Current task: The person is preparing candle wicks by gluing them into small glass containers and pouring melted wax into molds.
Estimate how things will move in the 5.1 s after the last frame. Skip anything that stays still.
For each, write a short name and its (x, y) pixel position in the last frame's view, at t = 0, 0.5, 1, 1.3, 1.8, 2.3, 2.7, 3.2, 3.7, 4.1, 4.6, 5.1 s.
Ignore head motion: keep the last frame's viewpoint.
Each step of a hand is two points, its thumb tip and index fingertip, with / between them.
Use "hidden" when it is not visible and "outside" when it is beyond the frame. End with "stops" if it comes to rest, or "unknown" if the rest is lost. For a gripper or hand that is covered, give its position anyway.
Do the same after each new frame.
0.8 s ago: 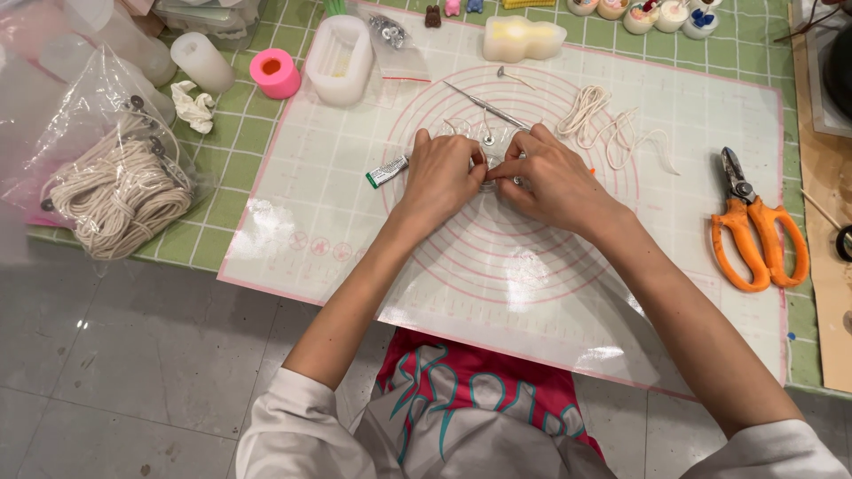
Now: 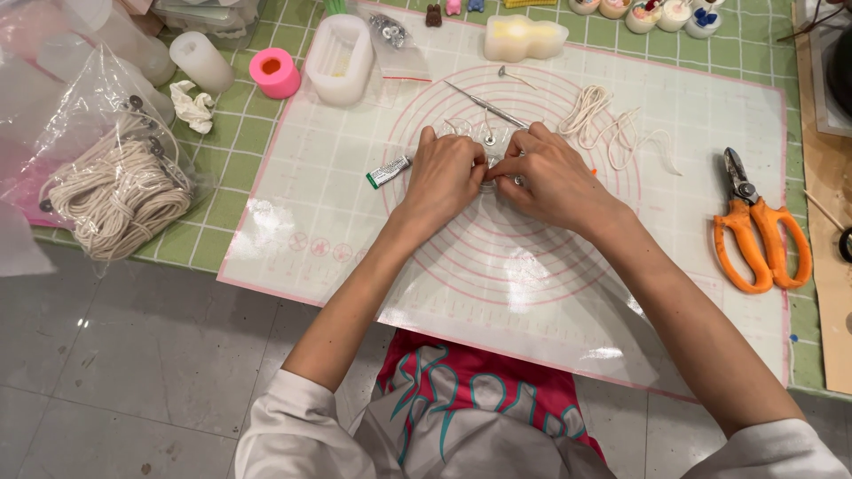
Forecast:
small green and white glue tube: (390, 170) (390, 170) (390, 170) (390, 170) (390, 170) (390, 170) (390, 170) (390, 170) (390, 170) (390, 170) (390, 170) (364, 169)
short wick with metal tab: (514, 76) (514, 76) (514, 76) (514, 76) (514, 76) (514, 76) (514, 76) (514, 76) (514, 76) (514, 76) (514, 76) (495, 80)
left hand: (479, 167)/(478, 172) (479, 170)/(476, 174) (480, 169)/(478, 172) (479, 171)/(476, 174) (479, 171)/(475, 176) (477, 171)/(475, 174) (477, 172)/(475, 175) (478, 173)/(475, 176) (479, 173)/(476, 176) (480, 176)/(473, 169) (364, 155)/(357, 149) (382, 176)/(367, 167)
right hand: (505, 185)/(493, 178) (527, 165)/(532, 150) (555, 176)/(568, 170) (556, 178)/(566, 175) (573, 164)/(568, 181) (569, 167)/(563, 181) (564, 170)/(560, 184) (563, 171)/(558, 186) (562, 171)/(557, 187) (564, 171)/(559, 186) (582, 106)/(579, 95) (515, 89)/(520, 84)

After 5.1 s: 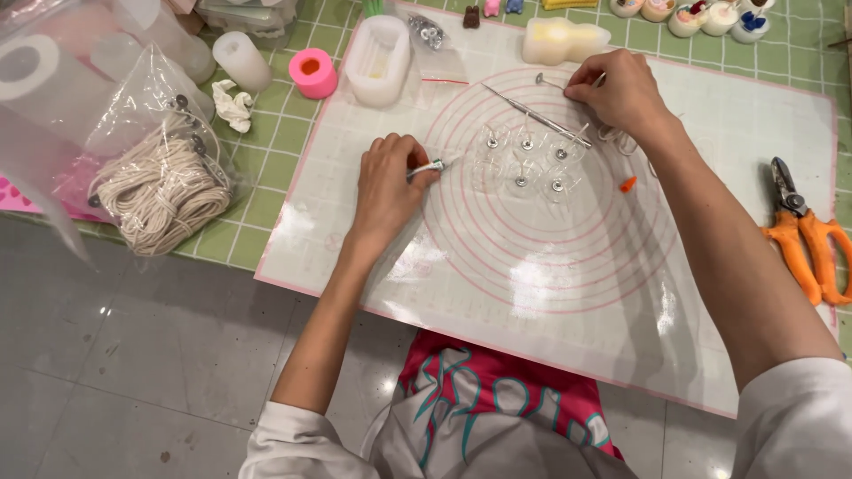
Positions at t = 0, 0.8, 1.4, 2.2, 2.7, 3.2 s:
small green and white glue tube: (423, 169) (468, 150) (470, 154) (408, 159) (391, 166) (391, 166)
short wick with metal tab: (551, 84) (619, 58) (599, 102) (534, 153) (485, 170) (497, 161)
left hand: (435, 177)/(422, 167) (465, 161)/(467, 158) (465, 160)/(465, 159) (417, 158)/(413, 147) (484, 186)/(480, 180) (495, 182)/(492, 179)
right hand: (571, 93)/(575, 88) (648, 72)/(643, 57) (606, 99)/(605, 90) (554, 141)/(552, 131) (491, 167)/(494, 159) (508, 155)/(506, 149)

